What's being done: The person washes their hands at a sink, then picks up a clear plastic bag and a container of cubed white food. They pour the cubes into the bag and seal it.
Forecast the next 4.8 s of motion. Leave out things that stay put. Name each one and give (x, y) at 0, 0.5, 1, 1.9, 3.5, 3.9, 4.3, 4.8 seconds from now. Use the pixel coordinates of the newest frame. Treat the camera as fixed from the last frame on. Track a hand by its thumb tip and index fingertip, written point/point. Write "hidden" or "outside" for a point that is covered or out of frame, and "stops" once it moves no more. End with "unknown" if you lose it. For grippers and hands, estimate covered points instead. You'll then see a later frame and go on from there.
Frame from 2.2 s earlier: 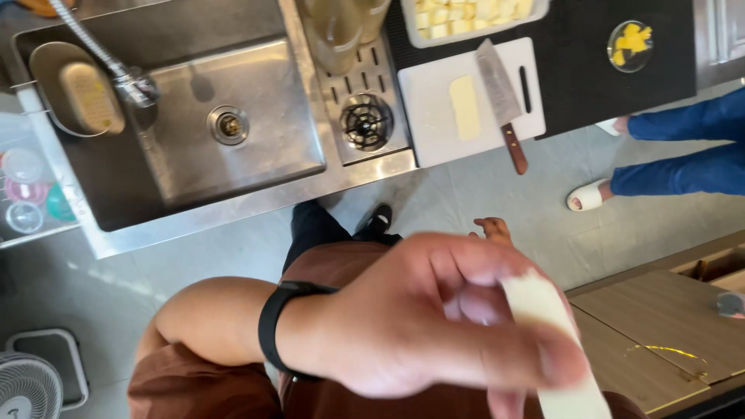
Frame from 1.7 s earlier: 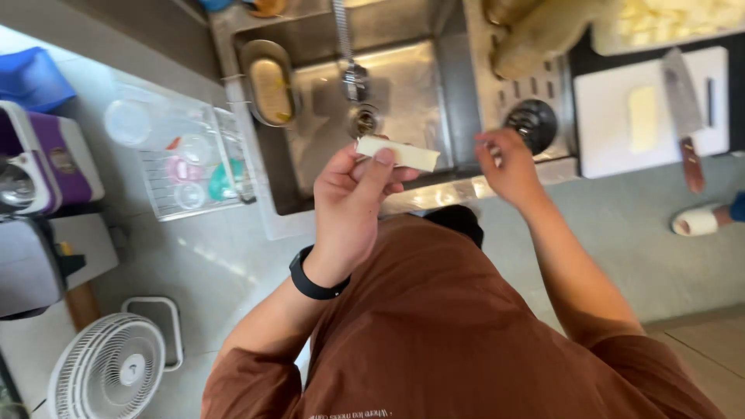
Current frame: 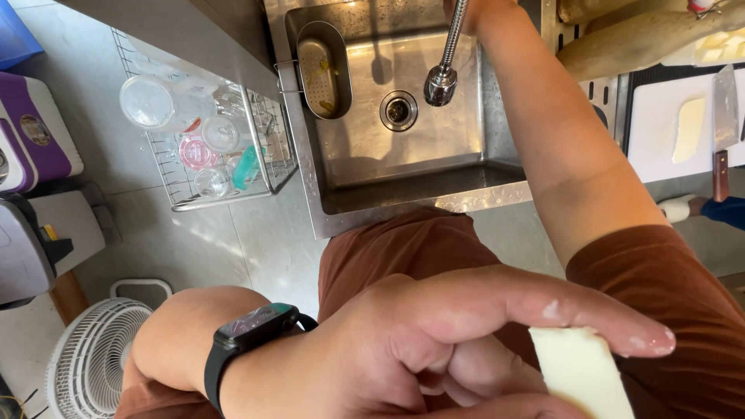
long white food slice: (582, 378) (590, 402) (544, 301) (444, 148) hidden hidden hidden hidden
left hand: (525, 368)/(585, 255) (547, 362)/(598, 258) (514, 309)/(559, 234) (427, 156)/(430, 126) (575, 319)/(563, 273) outside (514, 181)/(508, 170) (417, 114)/(425, 112)

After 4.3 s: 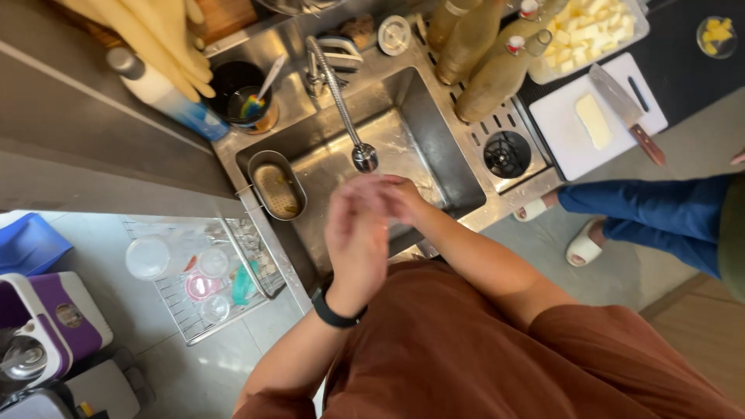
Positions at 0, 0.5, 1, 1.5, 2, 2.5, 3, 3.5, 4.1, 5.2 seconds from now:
white cutting board: (598, 116) (598, 116) (598, 116) (598, 116) (598, 116) (598, 116) (598, 116) (598, 116) (598, 116) (618, 92)
metal faucet handle: (317, 81) (317, 81) (317, 81) (317, 81) (317, 81) (317, 81) (317, 81) (327, 77) (327, 67) (327, 67)
left hand: (382, 207)/(374, 201) (365, 185)/(373, 180) (365, 184)/(373, 195) (359, 182)/(355, 178) (323, 106)/(327, 103) (313, 89)/(319, 94) (315, 84)/(321, 86) (331, 85)/(333, 90) (322, 78)/(314, 69) (427, 204)/(423, 201)
right hand: (373, 184)/(367, 179) (387, 220)/(369, 187) (372, 210)/(370, 206) (370, 194)/(374, 174) (399, 214)/(410, 225) (409, 241)/(413, 218) (415, 250)/(411, 225) (419, 241)/(417, 222) (500, 187)/(494, 186) (572, 135)/(581, 142)

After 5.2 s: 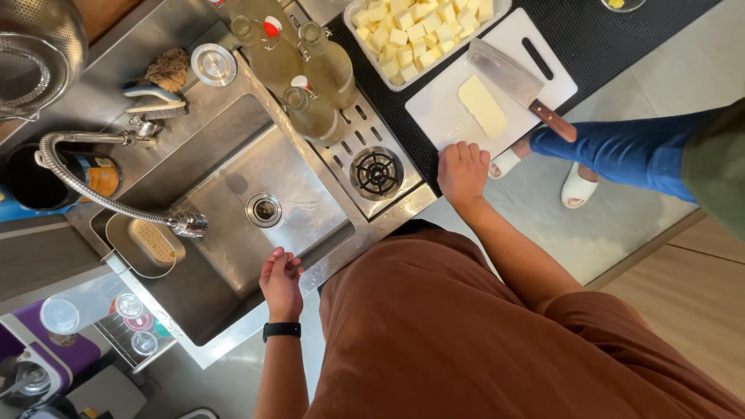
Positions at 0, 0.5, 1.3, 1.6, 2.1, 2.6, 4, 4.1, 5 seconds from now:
clear plastic bag: hidden hidden outside outside outside outside (302, 251) (308, 235) (306, 189)
clear container of white food cubes: (421, 26) (421, 26) (421, 26) (421, 26) (421, 26) (421, 26) (421, 26) (421, 26) (425, 54)
white cutting board: (491, 93) (525, 66) (531, 82) stops
left hand: (285, 256)/(283, 252) (305, 249)/(305, 245) (402, 251)/(404, 239) (429, 312)/(429, 287) (494, 365)/(486, 345) outside (336, 232)/(318, 225) (338, 222)/(319, 215) (322, 221)/(310, 213)
right hand: (443, 152)/(451, 161) (473, 127)/(480, 128) (468, 411)/(462, 396) outside outside outside (444, 165)/(439, 169) (441, 123)/(435, 129) (429, 68)/(440, 74)

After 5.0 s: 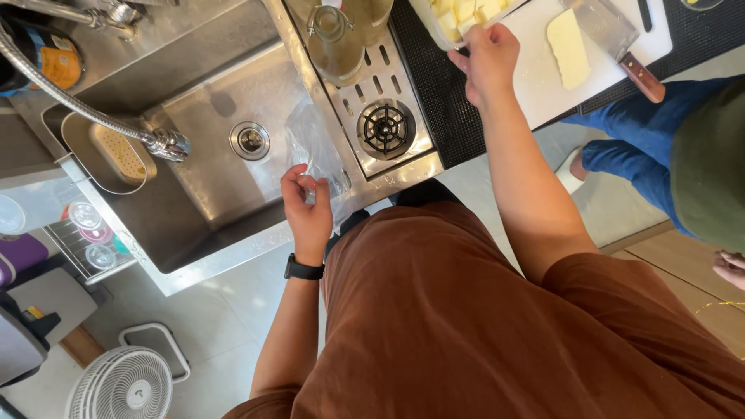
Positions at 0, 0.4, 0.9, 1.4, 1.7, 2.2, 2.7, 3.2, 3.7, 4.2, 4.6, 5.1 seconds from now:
clear plastic bag: (312, 149) (307, 160) (308, 173) (272, 190) (237, 172) (245, 184) (228, 204) (274, 203) (266, 245) (316, 219) (319, 218) (345, 187)
clear container of white food cubes: (466, 12) (465, 29) (461, 80) (438, 138) (424, 141) (429, 133) (429, 133) (429, 133) (429, 133) (428, 140) (429, 148) (434, 156)
left hand: (318, 181)/(306, 169) (321, 184)/(309, 171) (314, 194)/(299, 178) (254, 176)/(258, 173) (241, 171)/(238, 157) (259, 174)/(253, 155) (258, 203)/(235, 186) (315, 217)/(311, 196) (307, 248)/(286, 247) (309, 229)/(296, 226) (300, 212)/(285, 219) (339, 167)/(306, 183)
right hand: (470, 31)/(481, 43) (490, 71)/(505, 77) (472, 146)/(480, 148) (414, 199)/(424, 205) (389, 202)/(397, 213) (352, 243)/(339, 236) (307, 225)/(306, 214) (332, 182)/(324, 155) (340, 201)/(322, 193) (373, 122)/(375, 116) (386, 126)/(392, 125) (390, 138)/(394, 137)

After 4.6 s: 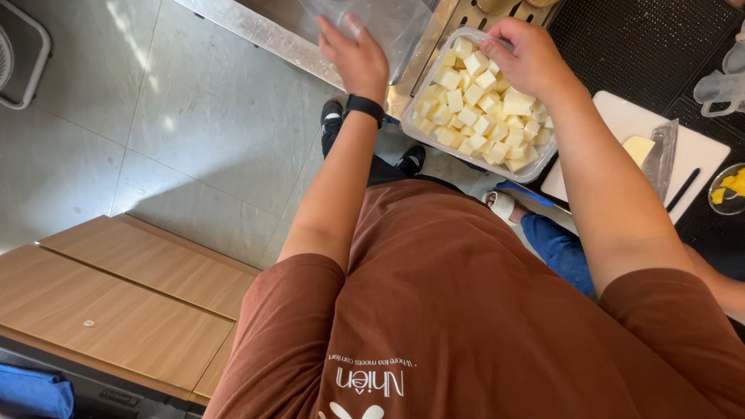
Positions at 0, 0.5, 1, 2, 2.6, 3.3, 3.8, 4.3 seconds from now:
clear plastic bag: (372, 23) (415, 32) (397, 44) (362, 57) (377, 55) (377, 58) (384, 64) (329, 53)
clear container of white food cubes: (484, 105) (482, 113) (485, 108) hidden (480, 106) (482, 105) (479, 112) (413, 100)
left hand: (346, 19)/(318, 20) (412, 32)/(370, 14) (421, 73)/(385, 39) (396, 117)/(390, 76) (395, 116)/(378, 106) (410, 123)/(408, 133) (411, 119)/(412, 127) (344, 78)/(346, 87)
right hand: (483, 43)/(486, 50) (476, 55)/(477, 59) (468, 42)/(472, 54) unknown

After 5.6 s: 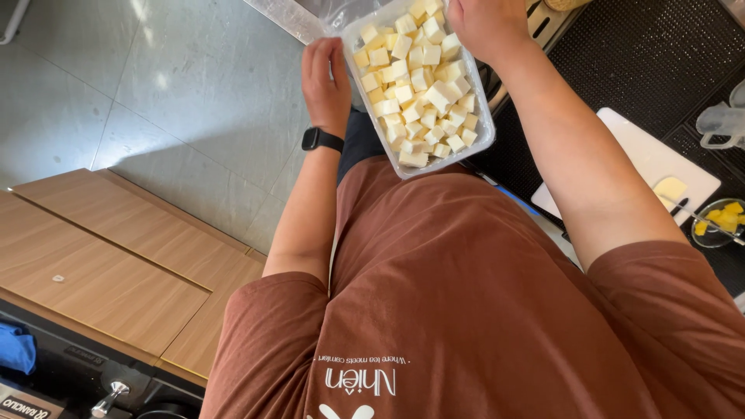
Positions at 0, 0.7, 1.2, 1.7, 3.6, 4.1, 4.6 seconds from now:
clear plastic bag: (338, 14) (344, 13) (349, 14) (350, 14) (359, 10) hidden hidden
left hand: (336, 49)/(340, 43) (349, 56)/(329, 36) (353, 60)/(341, 33) (355, 55)/(348, 34) (361, 37)/(362, 37) (367, 41)/(367, 45) (371, 37)/(372, 37)

